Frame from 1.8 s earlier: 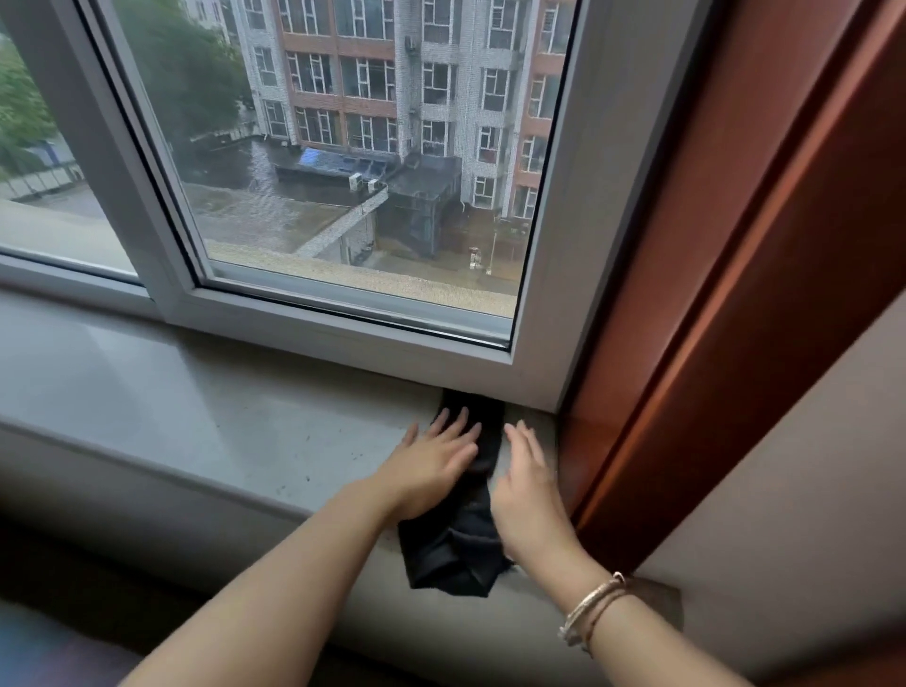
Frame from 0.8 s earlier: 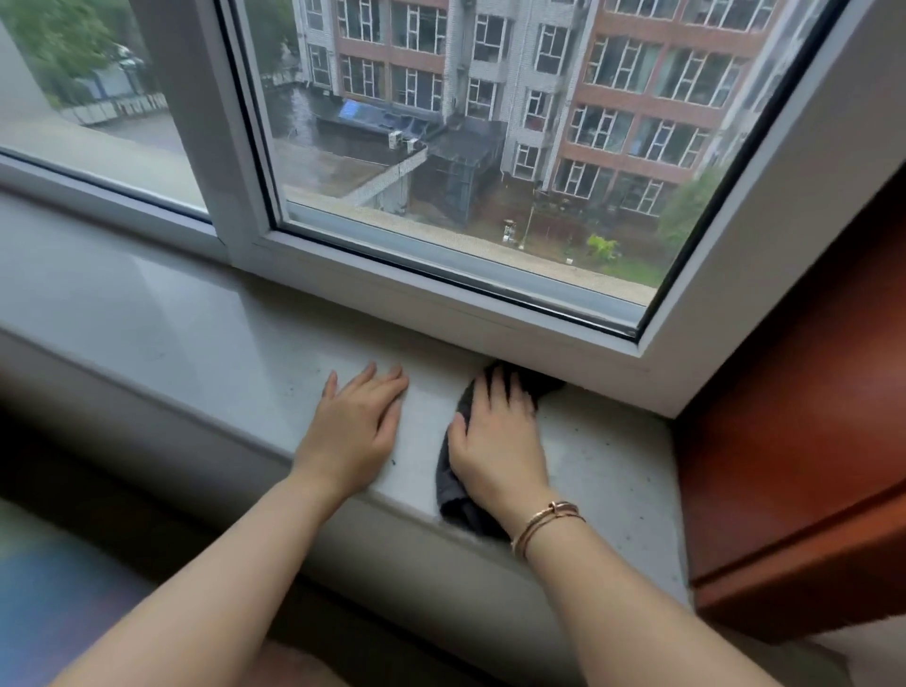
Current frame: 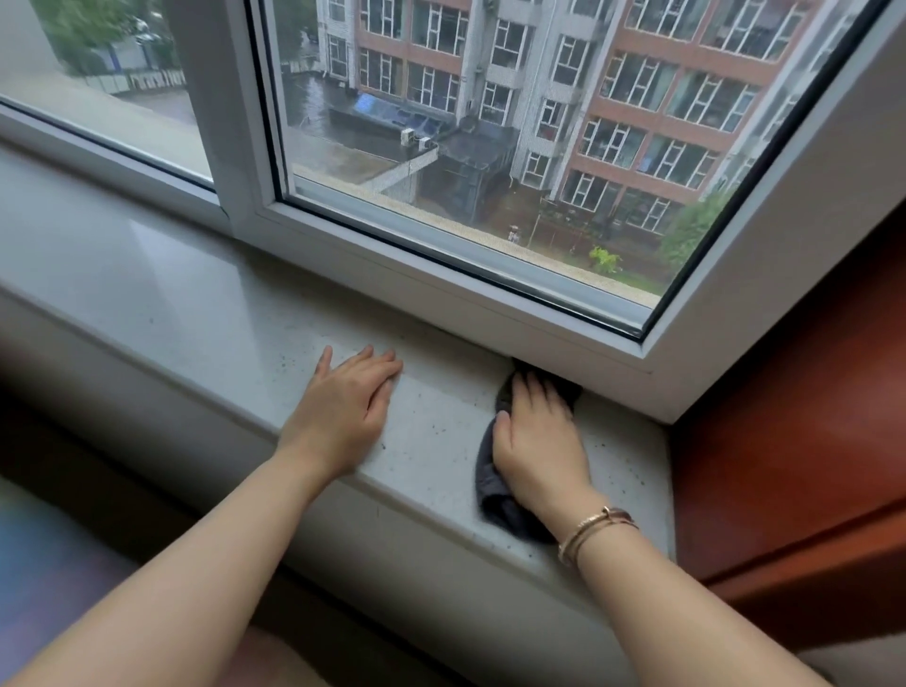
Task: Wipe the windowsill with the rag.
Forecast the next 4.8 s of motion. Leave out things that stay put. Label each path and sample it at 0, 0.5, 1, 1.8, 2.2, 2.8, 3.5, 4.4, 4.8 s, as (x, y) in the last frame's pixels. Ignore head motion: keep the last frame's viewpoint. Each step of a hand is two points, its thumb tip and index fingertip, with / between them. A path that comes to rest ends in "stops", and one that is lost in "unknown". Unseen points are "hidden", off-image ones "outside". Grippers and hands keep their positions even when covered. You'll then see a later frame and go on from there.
dark gray rag: (512, 453) (585, 496) (590, 537) (525, 487) (499, 476) (605, 557) outside outside outside
left hand: (386, 375)/(402, 351) (388, 376)/(404, 355) (384, 377)/(400, 356) (382, 377)/(399, 357) (386, 377)/(399, 357) (442, 412)/(457, 379) (670, 671)/(688, 654) (627, 560)/(607, 530) (682, 622)/(663, 591)
right hand: (504, 407)/(517, 369) (608, 445)/(629, 422) (560, 523)/(596, 446) (537, 572)/(520, 480) (497, 537)/(491, 463) (581, 563)/(611, 557) outside/(739, 677) outside outside/(747, 684)

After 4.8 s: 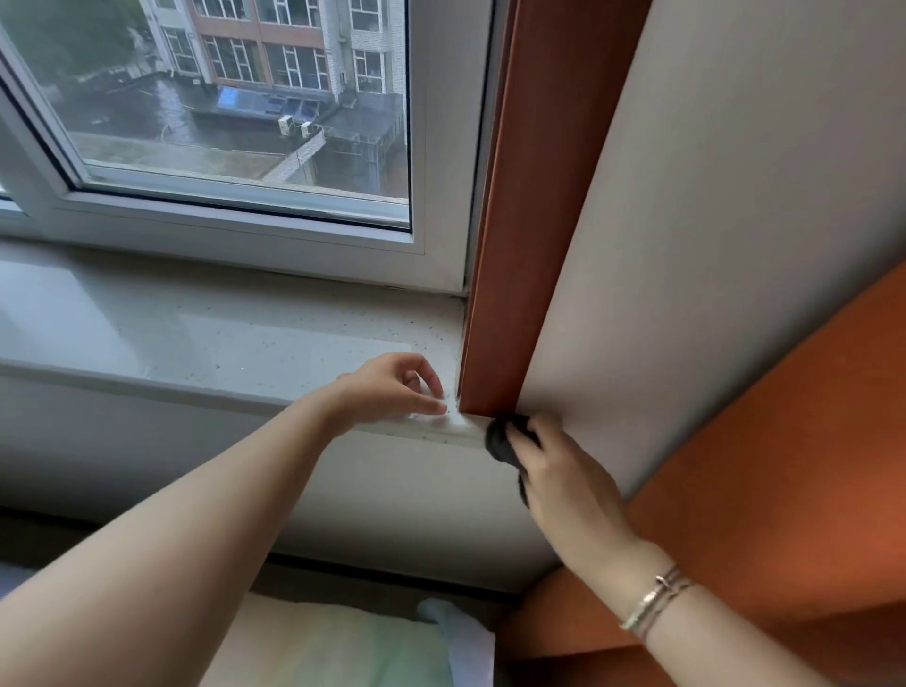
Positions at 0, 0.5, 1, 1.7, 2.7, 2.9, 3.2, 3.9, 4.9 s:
dark gray rag: (511, 446) (515, 437) (506, 447) (521, 444) (512, 464) (537, 469) (497, 461) (485, 454) (372, 367)
left hand: (450, 408)/(441, 396) (473, 416)/(454, 409) (473, 416)/(450, 406) (472, 415)/(451, 411) (472, 414)/(452, 408) (473, 414)/(453, 408) (470, 414)/(456, 408) (364, 378)/(378, 370) (223, 350)/(226, 348)
right hand: (529, 481)/(506, 435) (528, 492)/(518, 438) (527, 506)/(521, 439) (538, 491)/(532, 434) (537, 497)/(506, 429) (557, 469)/(532, 454) (534, 450)/(508, 454) (525, 445)/(489, 443) (349, 356)/(372, 330)

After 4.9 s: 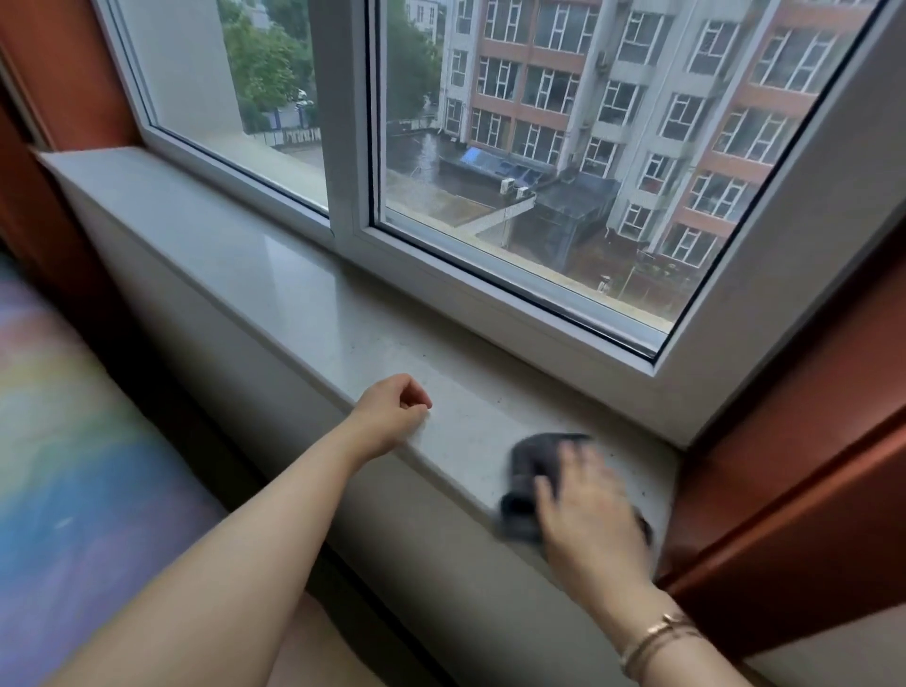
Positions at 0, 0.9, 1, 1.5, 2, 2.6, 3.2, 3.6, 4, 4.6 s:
dark gray rag: (555, 490) (509, 433) (510, 437) (453, 441) (394, 403) (375, 399) (352, 381) (332, 371) stops
left hand: (425, 405)/(428, 404) (428, 394)/(432, 394) (429, 395)/(433, 395) (421, 379)/(425, 375) (314, 353)/(335, 340) (259, 370)/(312, 337) (258, 374)/(310, 329) (248, 376)/(300, 329) (253, 373)/(301, 328) (246, 370)/(302, 327)
right hand: (541, 473)/(565, 446) (493, 415)/(522, 377) (488, 420)/(517, 376) (415, 451)/(453, 378) (363, 416)/(388, 350) (365, 443)/(374, 377) (337, 405)/(350, 342) (314, 385)/(323, 322) stops

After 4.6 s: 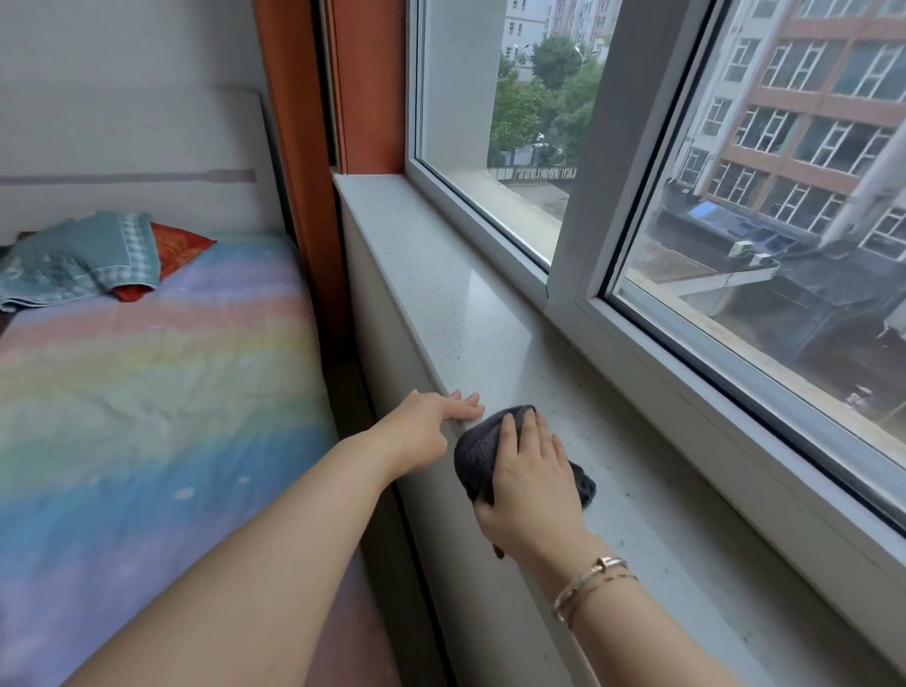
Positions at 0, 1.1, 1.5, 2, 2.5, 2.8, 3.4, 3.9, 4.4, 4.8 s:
dark gray rag: (507, 465) (467, 392) (526, 446) (586, 428) (527, 365) (528, 359) (487, 369) (459, 355) (461, 370) (503, 370)
left hand: (412, 435)/(484, 399) (402, 366)/(456, 350) (422, 350)/(461, 342) (426, 333)/(468, 334) (462, 336)/(474, 328) (496, 369)/(501, 354) (462, 325)/(464, 326) (424, 312)/(401, 331) (449, 341)/(430, 364) (405, 321)/(414, 338)
right hand: (474, 479)/(509, 400) (439, 403)/(478, 342) (486, 439)/(551, 392) (580, 427)/(592, 386) (524, 359)/(542, 330) (524, 352)/(542, 330) (479, 365)/(498, 335) (458, 353)/(471, 316) (469, 378)/(445, 353) (494, 359)/(513, 331)

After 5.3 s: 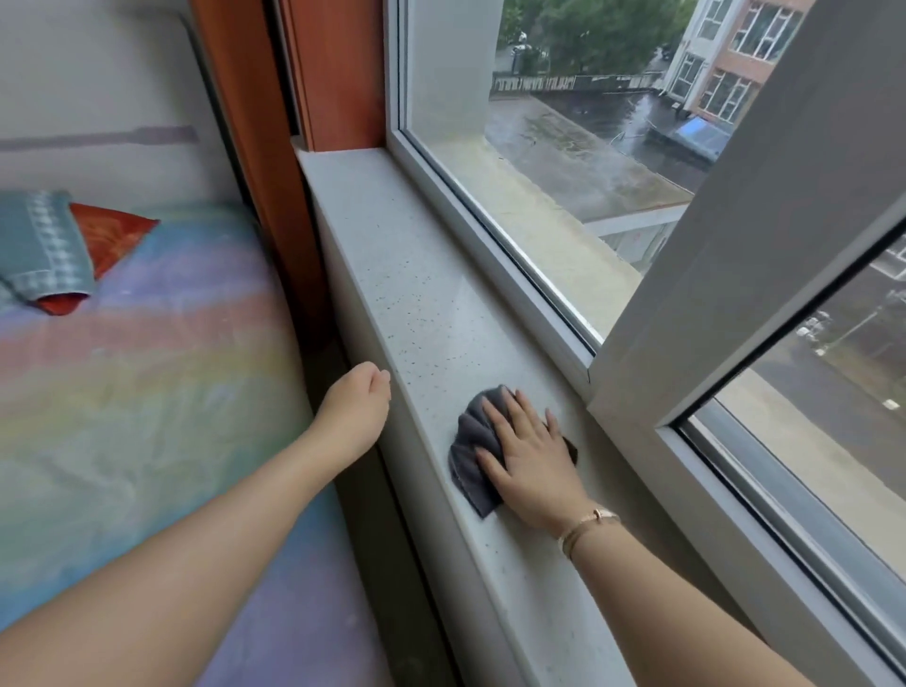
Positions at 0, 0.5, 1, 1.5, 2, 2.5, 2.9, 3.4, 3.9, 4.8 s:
dark gray rag: (491, 449) (542, 430) (483, 393) (541, 387) (591, 475) (541, 452) (494, 480) (427, 409) (431, 418) (402, 335)
left hand: (381, 369)/(380, 398) (439, 343)/(436, 356) (463, 409)/(466, 361) (488, 358)/(491, 384) (510, 467)/(542, 434) (404, 433)/(407, 459) (418, 393)/(424, 398) (371, 328)/(368, 333) (358, 305)/(354, 314) (374, 278)/(375, 282)
right hand: (480, 445)/(483, 395) (542, 422)/(553, 383) (496, 387)/(486, 374) (539, 364)/(544, 350) (594, 490)/(592, 448) (540, 469)/(538, 434) (476, 498)/(484, 463) (409, 427)/(408, 392) (408, 428)/(421, 373) (378, 347)/(394, 291)

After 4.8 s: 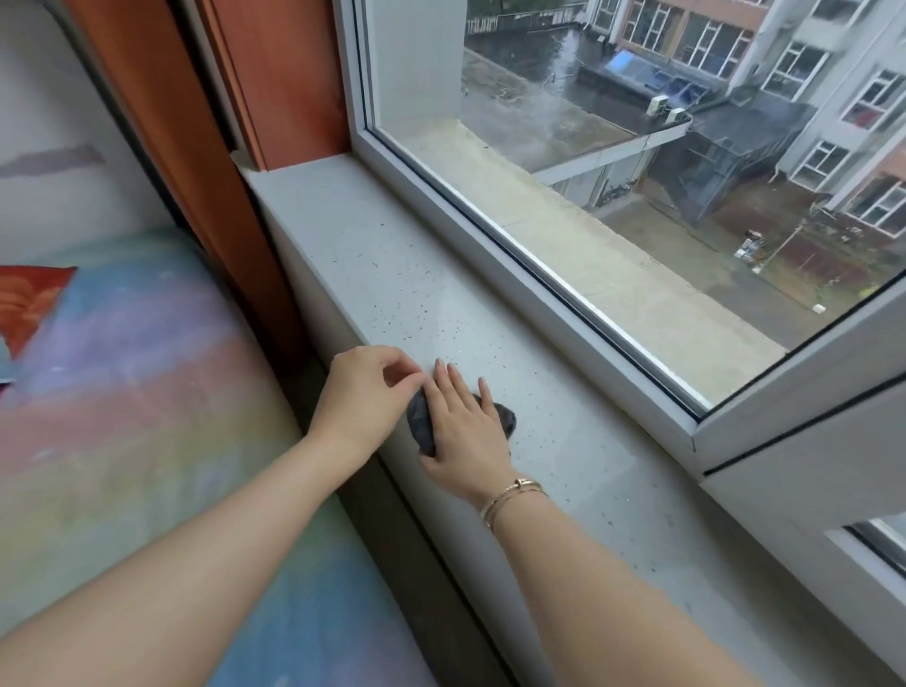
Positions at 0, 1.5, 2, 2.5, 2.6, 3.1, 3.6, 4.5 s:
dark gray rag: (453, 422) (542, 391) (483, 331) (475, 324) (466, 316) (437, 301) (404, 248) (343, 290)
left hand: (419, 374)/(424, 381) (430, 307)/(421, 315) (357, 263)/(356, 266) (323, 237)/(316, 261) (298, 231)/(294, 259) (307, 210)/(304, 235) (282, 209)/(279, 226) (257, 255)/(266, 252)
right hand: (427, 442)/(432, 366) (533, 399)/(571, 369) (483, 337)/(496, 303) (474, 329)/(482, 295) (465, 322)/(473, 287) (438, 306)/(444, 280) (403, 253)/(411, 234) (356, 297)/(339, 274)

